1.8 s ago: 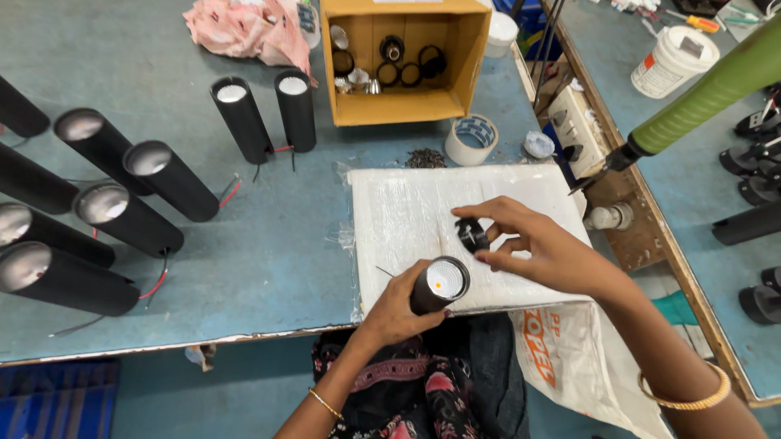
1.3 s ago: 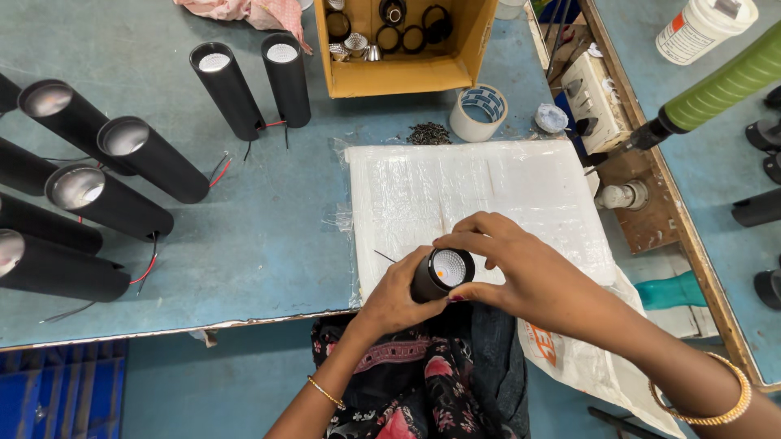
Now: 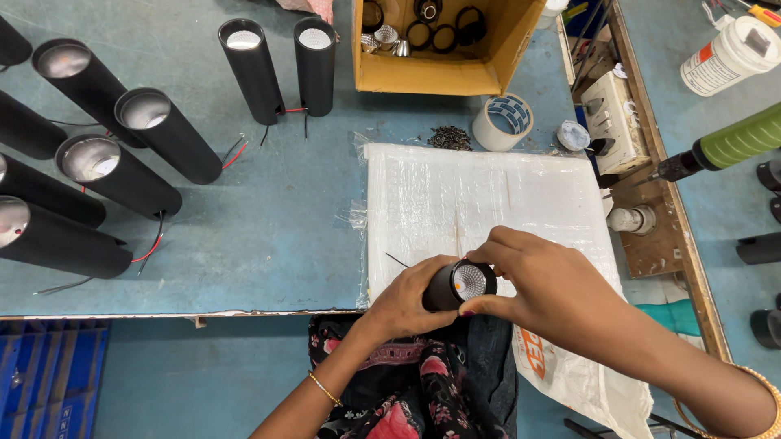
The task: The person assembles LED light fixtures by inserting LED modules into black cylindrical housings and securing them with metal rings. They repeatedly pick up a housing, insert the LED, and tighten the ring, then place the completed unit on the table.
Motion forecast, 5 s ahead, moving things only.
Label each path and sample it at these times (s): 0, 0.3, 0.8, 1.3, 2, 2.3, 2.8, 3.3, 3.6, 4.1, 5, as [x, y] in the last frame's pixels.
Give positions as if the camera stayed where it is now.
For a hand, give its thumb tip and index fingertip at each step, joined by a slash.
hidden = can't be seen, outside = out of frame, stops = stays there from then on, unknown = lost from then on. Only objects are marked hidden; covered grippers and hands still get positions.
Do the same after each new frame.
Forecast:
black cylindrical lamp housing: [454, 288] [452, 291] [453, 290] [466, 291] [468, 298] [468, 300] [466, 294] [464, 285] [465, 283] [458, 287] [460, 298]
black retaining ring with lens: [473, 280] [474, 284] [477, 284] [486, 289] [490, 299] [485, 301] [477, 288] [471, 278] [471, 280] [473, 277] [479, 295]
left hand: [457, 318]/[460, 262] [458, 319]/[462, 263] [459, 318]/[462, 262] [464, 320]/[471, 264] [464, 323]/[475, 273] [469, 325]/[461, 267] [473, 324]/[476, 287] [473, 318]/[475, 281] [475, 314]/[474, 282] [480, 305]/[470, 251] [468, 329]/[469, 241]
right hand: [465, 312]/[466, 253] [473, 318]/[463, 260] [480, 318]/[468, 258] [496, 326]/[476, 261] [498, 332]/[488, 280] [487, 335]/[487, 276] [472, 317]/[493, 268] [490, 275]/[476, 258] [489, 274]/[477, 263] [491, 305]/[474, 246] [494, 329]/[464, 270]

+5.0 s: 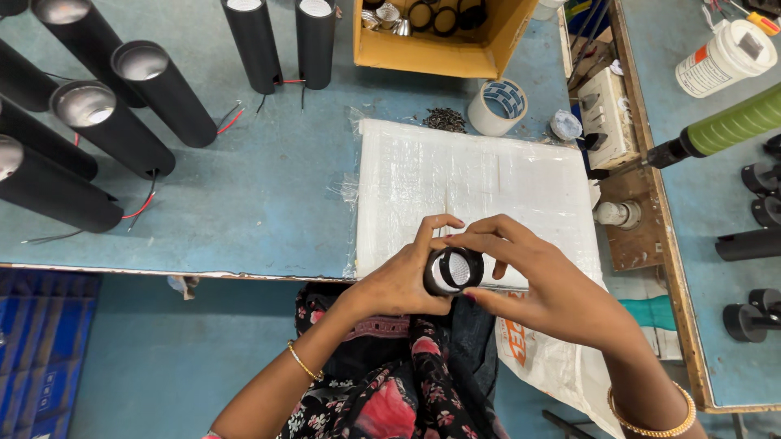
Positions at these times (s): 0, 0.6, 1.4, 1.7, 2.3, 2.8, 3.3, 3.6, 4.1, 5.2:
black retaining ring with lens: [460, 267] [476, 231] [474, 230] [474, 230] [472, 229] [468, 274] [456, 277] stops
left hand: [450, 305]/[456, 220] [447, 307]/[461, 228] [450, 313]/[463, 229] [451, 312]/[463, 231] [450, 299]/[460, 224] [444, 312]/[457, 233] [447, 314]/[459, 236] [450, 316]/[462, 236] stops
right hand: [473, 300]/[448, 244] [468, 245]/[469, 211] [463, 295]/[453, 265] [462, 290]/[455, 264] [473, 253]/[461, 209] [482, 309]/[454, 256] [459, 314]/[445, 250] stops

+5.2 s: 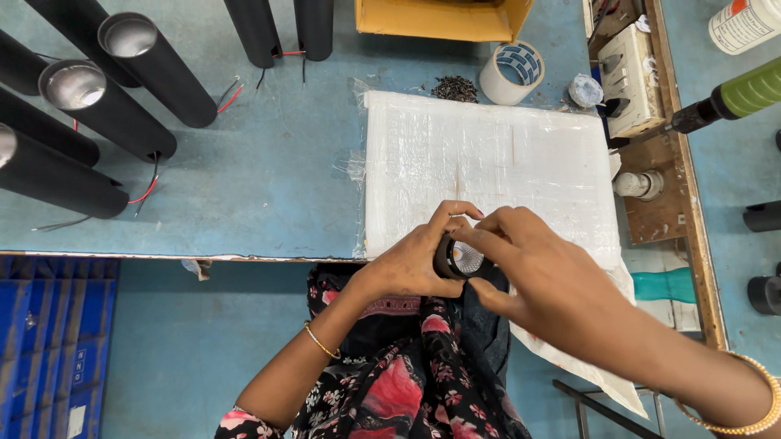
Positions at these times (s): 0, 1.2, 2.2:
black cylindrical lamp housing: [454, 259] [442, 253] [437, 254]
black retaining ring with lens: [470, 254] [458, 249] [440, 251]
left hand: [459, 292]/[477, 212] [442, 278]/[457, 213] [447, 254]/[455, 240]
right hand: [474, 291]/[452, 228] [464, 280]/[446, 231] [465, 255]/[469, 215]

